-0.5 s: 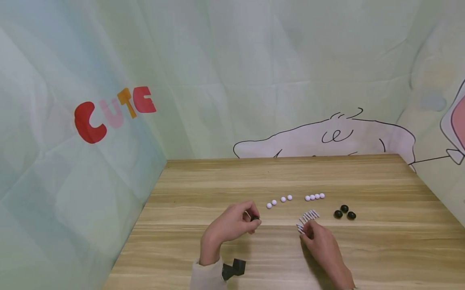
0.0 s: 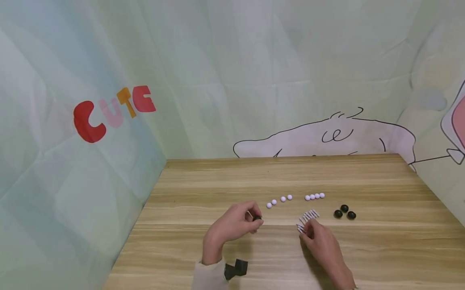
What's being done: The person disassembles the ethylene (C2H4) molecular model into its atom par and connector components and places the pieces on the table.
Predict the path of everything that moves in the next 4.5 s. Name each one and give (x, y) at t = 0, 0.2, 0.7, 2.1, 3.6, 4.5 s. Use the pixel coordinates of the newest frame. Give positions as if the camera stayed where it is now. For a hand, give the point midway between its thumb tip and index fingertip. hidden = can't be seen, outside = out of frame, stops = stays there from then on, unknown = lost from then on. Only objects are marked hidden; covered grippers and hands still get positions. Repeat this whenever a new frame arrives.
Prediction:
black atom ball: (256, 218) (264, 219) (281, 220) (327, 221) (337, 221) (336, 221)
left hand: (253, 220) (260, 220) (276, 220) (318, 220) (324, 216) (324, 215)
right hand: (293, 231) (294, 229) (307, 218) (341, 210) (345, 215) (347, 215)

